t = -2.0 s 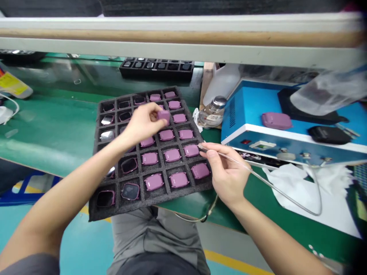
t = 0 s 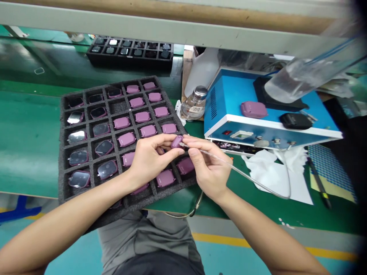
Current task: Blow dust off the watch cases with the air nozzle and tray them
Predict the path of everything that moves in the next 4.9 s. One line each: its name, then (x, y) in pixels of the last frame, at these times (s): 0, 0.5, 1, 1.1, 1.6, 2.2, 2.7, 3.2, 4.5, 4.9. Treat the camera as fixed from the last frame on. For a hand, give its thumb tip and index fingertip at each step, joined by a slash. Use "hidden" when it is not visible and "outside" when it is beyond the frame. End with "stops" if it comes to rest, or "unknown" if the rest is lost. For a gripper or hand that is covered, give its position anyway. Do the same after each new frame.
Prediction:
air nozzle with clear hose: (240, 170) (243, 171) (243, 171) (243, 171) (243, 173) (242, 171) (241, 172) (238, 173) (246, 179) (243, 178)
purple watch case: (177, 141) (176, 140) (176, 139) (176, 139) (176, 141) (175, 140) (174, 141) (116, 109) (117, 105) (117, 105)
purple watch case: (114, 92) (114, 92) (114, 92) (114, 92) (114, 92) (114, 92) (114, 92) hidden (177, 148) (175, 147)
left hand: (184, 151)/(182, 138) (183, 147)/(182, 136) (184, 148)/(181, 137) (184, 148)/(181, 137) (184, 150)/(180, 139) (184, 149)/(181, 139) (184, 149)/(181, 139) (114, 105)/(124, 103) (185, 157)/(176, 145) (185, 158)/(177, 146)

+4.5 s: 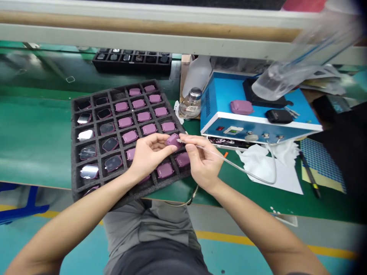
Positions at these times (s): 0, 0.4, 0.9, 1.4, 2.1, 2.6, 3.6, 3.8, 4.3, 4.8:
air nozzle with clear hose: (231, 163) (227, 162) (227, 162) (226, 162) (228, 162) (229, 163) (229, 163) (223, 175) (216, 188) (184, 169)
purple watch case: (174, 141) (171, 140) (171, 140) (171, 140) (174, 137) (174, 138) (173, 138) (167, 138) (138, 166) (108, 168)
left hand: (181, 148)/(174, 140) (181, 150)/(175, 140) (182, 150)/(176, 141) (180, 149)/(175, 139) (179, 147)/(175, 137) (179, 147)/(174, 137) (177, 145)/(174, 137) (171, 136)/(169, 133) (146, 157)/(152, 149) (127, 162)/(133, 155)
right hand: (189, 146)/(184, 141) (187, 146)/(182, 143) (187, 146)/(182, 143) (186, 146)/(181, 143) (185, 144)/(180, 142) (185, 144)/(180, 142) (183, 144)/(180, 139) (177, 144)/(182, 129) (154, 159)/(153, 157) (131, 159)/(138, 157)

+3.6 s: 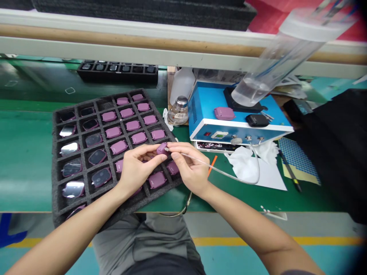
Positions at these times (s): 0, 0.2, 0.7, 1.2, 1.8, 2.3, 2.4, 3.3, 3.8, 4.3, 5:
air nozzle with clear hose: (218, 170) (214, 182) (208, 197) (175, 180) (186, 168) (184, 179) (182, 177) (194, 179) (189, 182) (190, 184) (209, 190)
purple watch case: (162, 149) (158, 147) (138, 170) (114, 171) (106, 170) (99, 169) (94, 168) (96, 169) (117, 172) (119, 175) (135, 179)
purple watch case: (120, 166) (120, 166) hidden hidden (128, 169) (121, 167) (119, 166) (120, 172) hidden hidden hidden
left hand: (168, 155)/(164, 146) (161, 146)/(159, 142) (136, 170)/(142, 161) (116, 176)/(122, 169) (129, 172)/(126, 168) (120, 169)/(123, 164) (116, 167)/(119, 162) (119, 163)/(113, 163) (116, 163)/(121, 164) (122, 170)/(124, 167) (136, 169)/(137, 169)
right hand: (173, 153)/(170, 148) (167, 153)/(172, 138) (145, 171)/(144, 169) (120, 172)/(128, 169) (143, 158)/(141, 162) (133, 164)/(133, 167) (129, 169)/(128, 172) (149, 168)/(148, 171) (134, 177)/(131, 180) (125, 183)/(131, 178) (153, 184)/(161, 172)

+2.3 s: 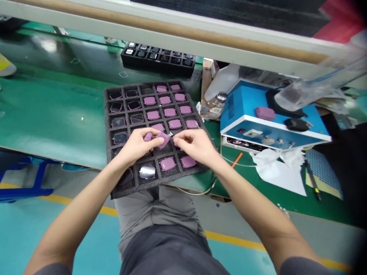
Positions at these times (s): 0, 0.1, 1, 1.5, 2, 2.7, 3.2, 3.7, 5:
air nozzle with clear hose: (222, 157) (222, 155) (230, 159) (230, 157) (232, 158) (248, 164) (241, 145) (236, 138) (241, 152)
purple watch case: (148, 137) (147, 135) (149, 136) (169, 141) (173, 143) (188, 147) (181, 141) (184, 136) (187, 140)
left hand: (167, 140)/(165, 138) (166, 137)/(165, 135) (168, 135)/(159, 135) (173, 132)/(171, 135) (178, 138)/(175, 137) (195, 137)/(187, 141) (192, 140)/(181, 136) (188, 141)/(181, 132) (192, 145)/(188, 136)
right hand: (176, 139)/(173, 142) (173, 142)/(170, 145) (190, 145)/(187, 147) (182, 147)/(179, 149) (180, 148)/(179, 148) (208, 151)/(204, 148) (261, 147)/(249, 145) (212, 132)/(207, 130) (203, 140)/(199, 138)

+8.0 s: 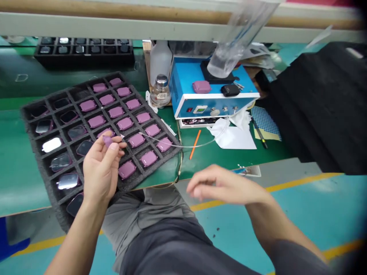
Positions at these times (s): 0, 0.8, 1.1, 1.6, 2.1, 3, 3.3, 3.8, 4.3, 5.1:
purple watch case: (108, 142) (140, 156) (141, 157) (141, 158) (141, 158) (139, 159) (135, 159) (134, 157) (171, 161) hidden
orange stick tool: (195, 144) (217, 179) (197, 140) (176, 139) (176, 140) (176, 138) (176, 138) (198, 129) (201, 138) (204, 146)
left hand: (120, 141)/(114, 134) (135, 153)/(145, 151) (137, 155)/(145, 150) (136, 155)/(145, 149) (135, 156)/(145, 150) (133, 158)/(139, 149) (130, 157)/(134, 152) (127, 156)/(135, 150) (179, 166)/(167, 147) unknown
right hand: (189, 187)/(187, 191) (219, 178)/(216, 179) (180, 151)/(181, 149) (159, 148)/(160, 146) (158, 148)/(159, 147) (160, 147)/(162, 145) (159, 146)/(162, 144) (186, 144)/(187, 138) (201, 154)/(195, 146) unknown

